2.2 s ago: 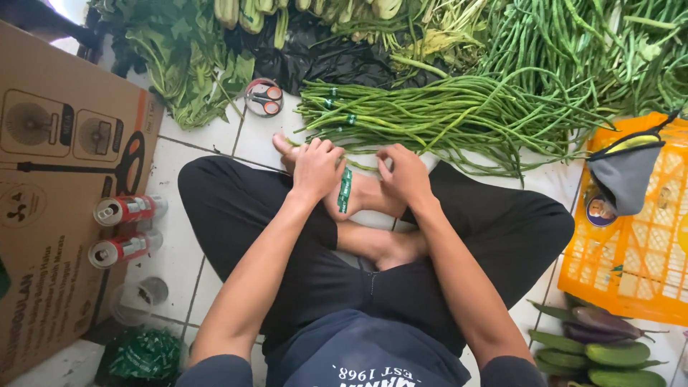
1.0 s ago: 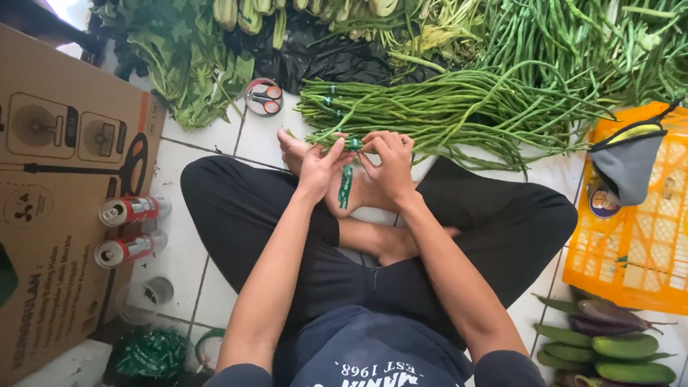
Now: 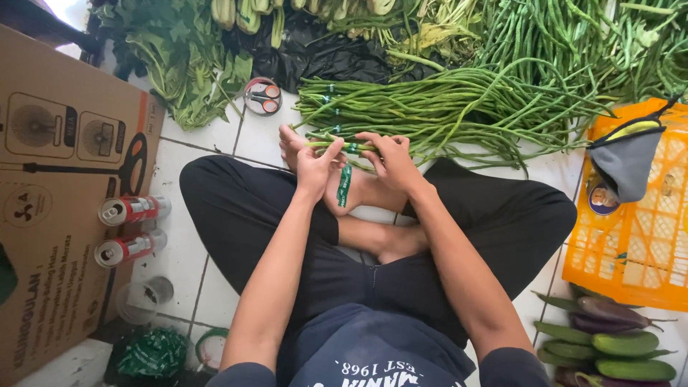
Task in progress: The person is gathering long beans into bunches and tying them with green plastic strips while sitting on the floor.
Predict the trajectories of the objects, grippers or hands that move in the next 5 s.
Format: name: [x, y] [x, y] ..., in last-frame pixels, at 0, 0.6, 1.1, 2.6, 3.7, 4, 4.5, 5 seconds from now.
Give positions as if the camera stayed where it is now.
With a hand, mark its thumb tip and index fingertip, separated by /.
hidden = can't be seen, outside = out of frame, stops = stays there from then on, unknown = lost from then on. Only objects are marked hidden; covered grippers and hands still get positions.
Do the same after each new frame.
right hand: [363, 153]/[356, 135] [359, 157]/[357, 139] [358, 154]/[355, 147] [358, 157]/[368, 150] [355, 155]/[369, 149] [356, 155]/[364, 152] stops

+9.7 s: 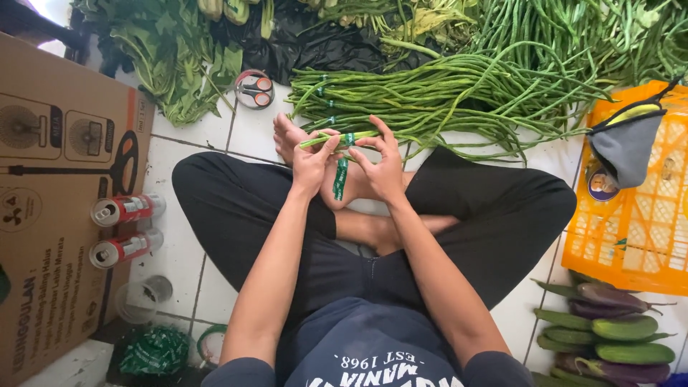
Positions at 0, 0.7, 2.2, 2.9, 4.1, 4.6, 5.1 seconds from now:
bunch of long beans: [414, 132] [404, 126] [420, 134] [396, 139] [393, 138] [389, 139] [384, 141]
orange and black scissors: [256, 90] [256, 90] [394, 158] [393, 154] [392, 154] [386, 152] [383, 153]
right hand: [350, 151]/[354, 142] [340, 112]/[342, 106] [409, 177]/[401, 153] [408, 171]/[401, 150] [407, 170]/[403, 151] [398, 167]/[392, 146] [394, 166]/[392, 152]

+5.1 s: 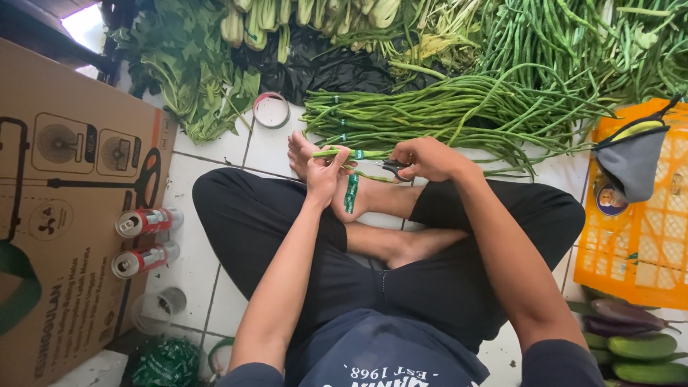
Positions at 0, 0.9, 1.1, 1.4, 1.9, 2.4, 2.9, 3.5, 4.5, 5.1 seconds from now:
bunch of long beans: [391, 154] [413, 142] [411, 137] [411, 139] [427, 147] [425, 151] [428, 153] [417, 152] stops
orange and black scissors: [390, 164] [290, 112] [269, 105] [266, 107] stops
green plastic tape strip: [358, 155] [355, 151] [356, 151] [356, 151] [356, 151] [370, 151] [359, 137] [381, 140] [355, 170] [354, 180]
left hand: [345, 151]/[347, 151] [345, 149]/[345, 146] [348, 150]/[292, 129] [348, 148]/[347, 144] [344, 149]/[344, 148] [342, 150]/[344, 149] [355, 160]/[352, 155] [329, 155]/[327, 144] [336, 154]/[339, 149] [343, 155]/[343, 151]
right hand: [401, 177]/[399, 164] [310, 121]/[313, 113] [288, 111]/[288, 106] [288, 108]/[281, 106] [367, 159]/[369, 146] [362, 147]/[362, 147] [366, 129]/[368, 131] [395, 141]/[395, 138] [367, 168]/[364, 165] [355, 195]/[354, 189]

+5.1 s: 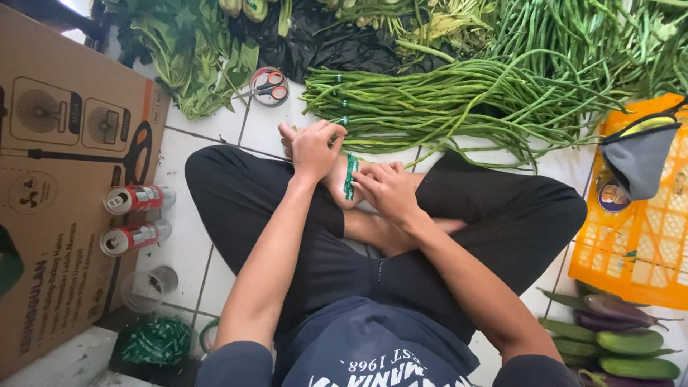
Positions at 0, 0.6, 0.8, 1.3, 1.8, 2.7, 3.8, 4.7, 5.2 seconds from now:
bunch of long beans: [419, 125] [419, 125] [419, 125] [414, 123] [424, 135] [428, 145] [426, 154] [429, 145] [427, 151]
left hand: [343, 140]/[344, 135] [340, 139]/[339, 138] [340, 142]/[339, 137] [342, 145]/[341, 139] [352, 142]/[347, 139] [355, 146]/[349, 142] [354, 143]/[350, 135] [356, 149]/[353, 135] [346, 138]/[341, 123]
right hand: [354, 181]/[354, 175] [350, 182]/[350, 165] [352, 165]/[352, 150] [352, 133]/[354, 120] [357, 145]/[364, 139] [355, 155]/[359, 142] [359, 151]/[362, 142] [364, 150]/[360, 139] [355, 157]/[357, 140]

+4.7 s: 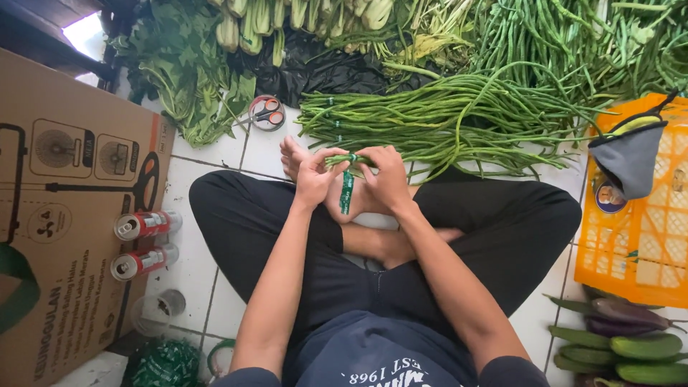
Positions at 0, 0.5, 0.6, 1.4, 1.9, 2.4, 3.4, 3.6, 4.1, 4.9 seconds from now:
left hand: [351, 165]/[347, 152] [341, 155]/[335, 142] [338, 154]/[332, 145] [345, 153]/[340, 147] [332, 148]/[332, 137] [330, 148]/[332, 136] [333, 150]/[335, 148] stops
right hand: [358, 166]/[355, 156] [351, 173]/[352, 157] [353, 173]/[353, 154] [355, 165]/[354, 160] [354, 162]/[351, 152] [352, 158]/[350, 148] stops

